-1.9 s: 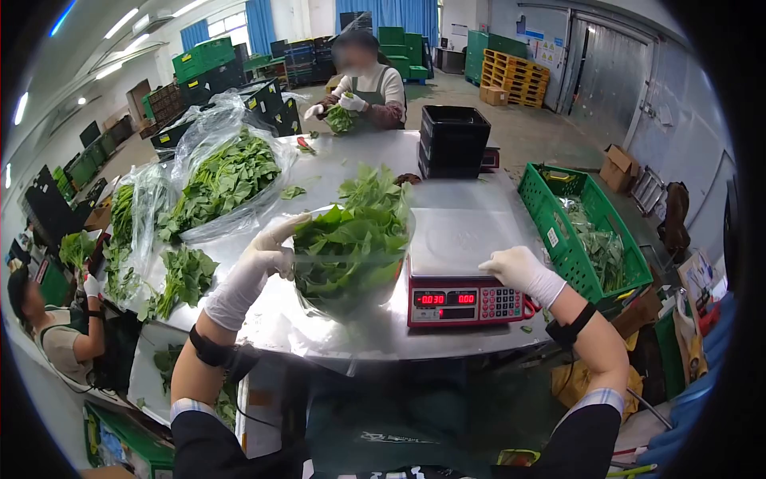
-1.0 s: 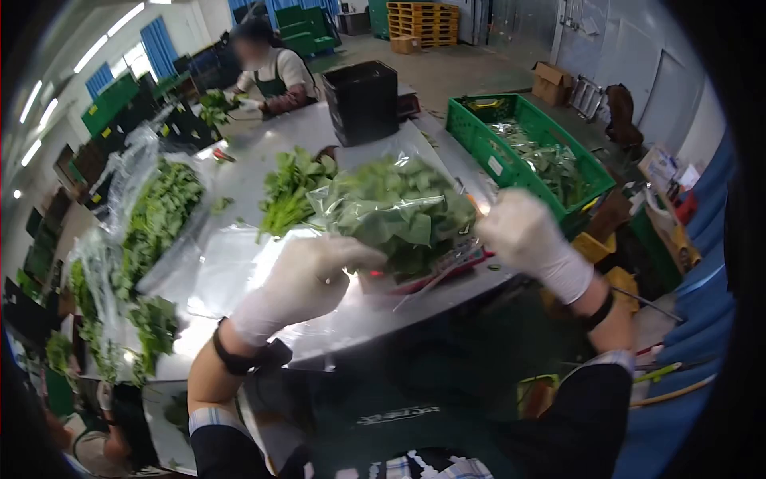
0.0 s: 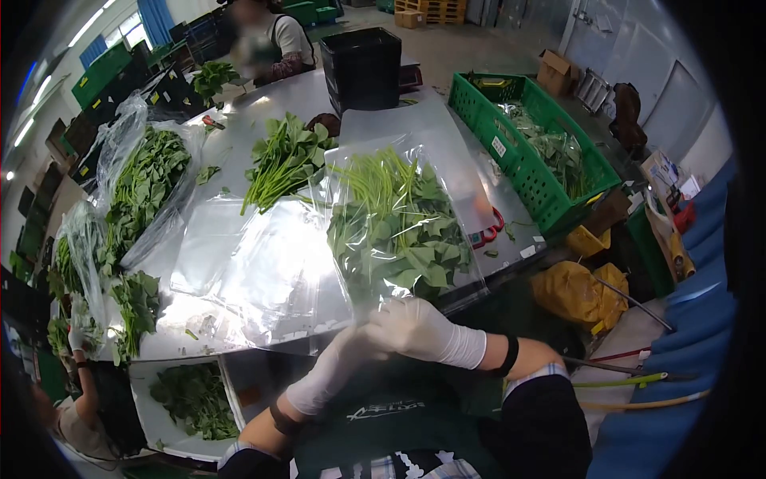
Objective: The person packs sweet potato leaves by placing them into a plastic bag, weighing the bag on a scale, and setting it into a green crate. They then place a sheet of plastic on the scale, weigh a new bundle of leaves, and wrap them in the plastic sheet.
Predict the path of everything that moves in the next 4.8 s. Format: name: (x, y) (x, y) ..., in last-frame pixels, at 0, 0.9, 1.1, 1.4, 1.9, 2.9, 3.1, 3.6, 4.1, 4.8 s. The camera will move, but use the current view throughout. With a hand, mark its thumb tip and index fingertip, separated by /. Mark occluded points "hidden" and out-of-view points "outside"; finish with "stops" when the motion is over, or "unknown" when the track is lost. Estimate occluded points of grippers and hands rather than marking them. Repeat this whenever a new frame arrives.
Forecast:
clear bag of sweet potato leaves: (393, 228) (389, 241) (399, 226) (384, 156) (379, 169) (280, 168) (244, 136) (541, 202) (584, 155) (562, 148)
left hand: (360, 331)/(387, 325) (352, 320)/(374, 309) (364, 274)/(383, 252) (347, 199)/(363, 182) (334, 252)/(335, 241) (261, 200)/(251, 181) (200, 197)/(210, 182) (430, 173)/(436, 155) (386, 212)/(378, 194) (386, 210)/(385, 185)
right hand: (382, 334)/(381, 328) (448, 309)/(436, 313) (452, 246)/(438, 232) (430, 164)/(416, 136) (448, 232)/(449, 225) (426, 214)/(426, 182) (423, 207)/(432, 144) (586, 255)/(581, 237) (606, 180)/(602, 178) (560, 178)/(569, 194)

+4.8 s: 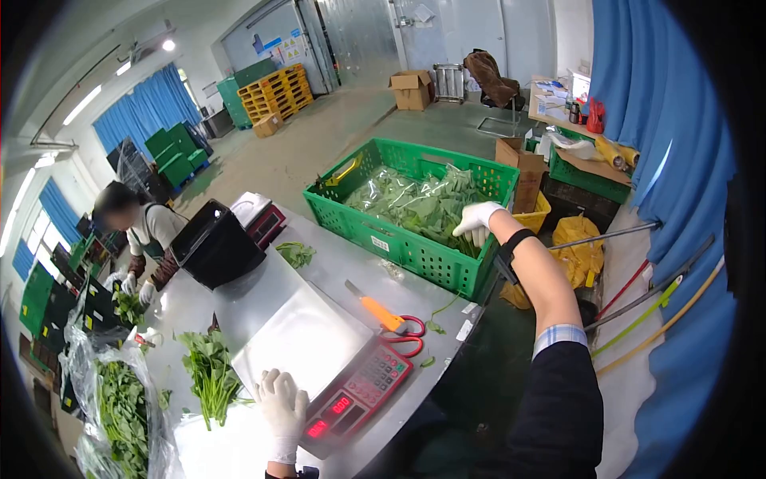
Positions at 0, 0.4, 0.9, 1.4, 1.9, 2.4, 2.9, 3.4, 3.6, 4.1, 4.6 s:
clear bag of sweet potato leaves: (437, 204) (422, 204) (396, 203) (417, 205) stops
frosted plastic sheet: (273, 311) (273, 311) (275, 314) (317, 353) (290, 361) stops
large bunch of sweet potato leaves: (211, 374) (211, 374) (211, 374) (211, 374) (208, 370) (208, 363) (126, 449) outside outside outside outside
left hand: (302, 396)/(286, 377) (302, 395)/(286, 378) (300, 395)/(283, 378) (237, 442)/(224, 430) (231, 401)/(195, 389) (211, 393)/(193, 380) (167, 468)/(170, 458) outside outside outside outside
right hand: (452, 236)/(471, 240) (427, 235)/(424, 219) (398, 211)/(392, 201) (320, 396)/(296, 381) (319, 417)/(295, 408) outside outside outside/(227, 471) (232, 471)/(216, 464) (191, 446)/(183, 438) outside

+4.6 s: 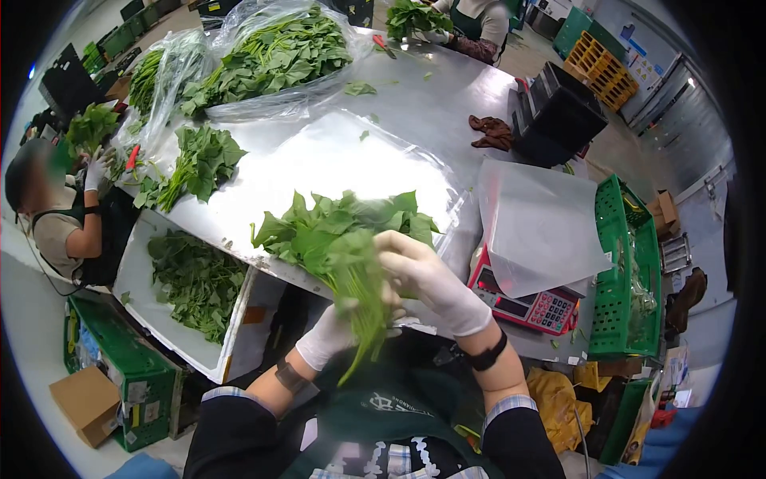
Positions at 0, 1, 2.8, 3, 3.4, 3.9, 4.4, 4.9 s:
large bunch of sweet potato leaves: (347, 257) (366, 260) (308, 281) (343, 251) (423, 251) (632, 247) (553, 221) (546, 231)
left hand: (364, 301)/(392, 292) (373, 309)/(403, 297) (302, 266)/(303, 244) (272, 249)/(267, 222) (322, 246)/(340, 212) (563, 249)/(599, 228) (503, 245)/(525, 215) (433, 247)/(440, 205)
right hand: (383, 253)/(367, 247) (430, 295)/(430, 282) (402, 394)/(389, 383) (447, 389)/(437, 384) (361, 445)/(335, 439) (608, 292)/(626, 278) (570, 255)/(580, 224) (569, 285)/(571, 262)

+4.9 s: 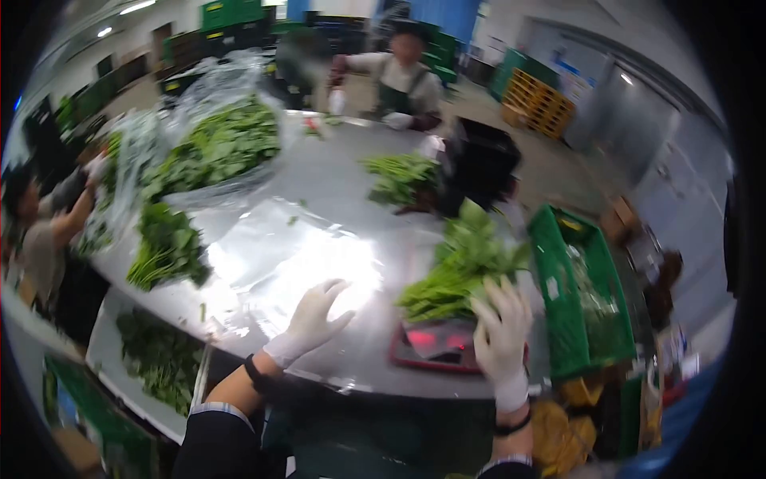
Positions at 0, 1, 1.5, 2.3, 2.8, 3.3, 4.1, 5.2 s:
small bunch of sweet potato leaves: (175, 251) (184, 258) (185, 260) (477, 226) (484, 256) hidden hidden hidden
left hand: (347, 314)/(347, 277) (161, 280)/(157, 266) (170, 290)/(165, 278) (443, 277)/(445, 238) (302, 277)/(304, 262) (233, 309)/(231, 296) (232, 323)/(225, 311) (246, 308)/(244, 307)
right hand: (479, 326)/(473, 306) (345, 394)/(328, 378) (352, 394)/(338, 380) (366, 392)/(364, 376) (364, 393)/(363, 376) (360, 393)/(360, 377) (343, 392)/(339, 370) (341, 387)/(338, 360)

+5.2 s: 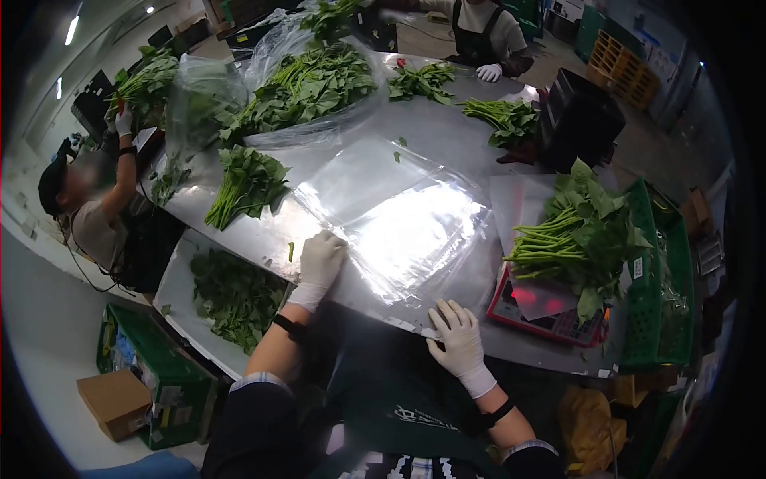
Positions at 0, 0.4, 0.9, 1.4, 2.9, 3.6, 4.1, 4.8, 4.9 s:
few sweet potato leaf sprigs: (251, 186) (251, 186) (251, 186) (250, 187) (600, 234) (598, 232) hidden hidden hidden
left hand: (340, 248)/(338, 247) (295, 254)/(292, 251) (218, 250)/(213, 252) (232, 212)/(227, 205) (577, 258)/(572, 218) (519, 252)/(532, 196) (537, 256)/(554, 204) (542, 261)/(548, 226) (543, 262)/(548, 228)
right hand: (432, 340)/(434, 311) (432, 340)/(434, 310) (432, 340)/(432, 311) (426, 341)/(429, 312) (427, 340)/(432, 321) (492, 393)/(494, 376) unknown

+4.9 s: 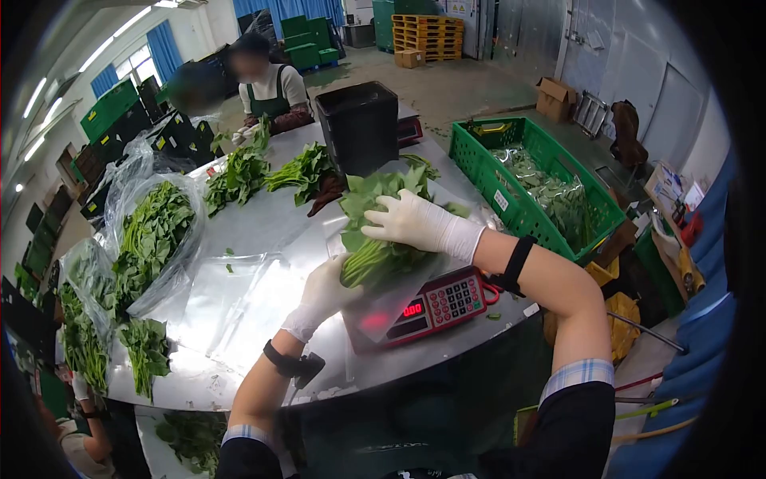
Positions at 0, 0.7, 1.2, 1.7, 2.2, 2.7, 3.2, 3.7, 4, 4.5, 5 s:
frosted plastic sheet: (389, 257) (388, 263) (385, 248) (388, 235) (389, 260) (380, 263) (365, 278) (383, 398) (382, 397) (392, 398) (374, 383)
large bunch of sweet potato leaves: (385, 230) (379, 250) (389, 262) (402, 242) (390, 260) (364, 257) (351, 271) (356, 393) (361, 395) (371, 389) (357, 386)
left hand: (361, 287)/(352, 255) (331, 231)/(345, 220) (368, 281)/(373, 217) (373, 285)/(374, 223) (373, 290)/(374, 246) (309, 350)/(301, 337) (289, 378)/(281, 368) (274, 385)/(273, 382) (270, 376)/(271, 376) (259, 380)/(262, 365) (287, 392)/(267, 355)
right hand: (401, 234)/(368, 229) (402, 259)/(372, 247) (404, 284)/(383, 251) (404, 287)/(405, 283) (406, 284)/(367, 264) (390, 291)/(368, 230) (374, 315)/(351, 257) (386, 420)/(359, 373) (388, 428)/(360, 378) (398, 418)/(377, 373) (383, 413)/(351, 376)

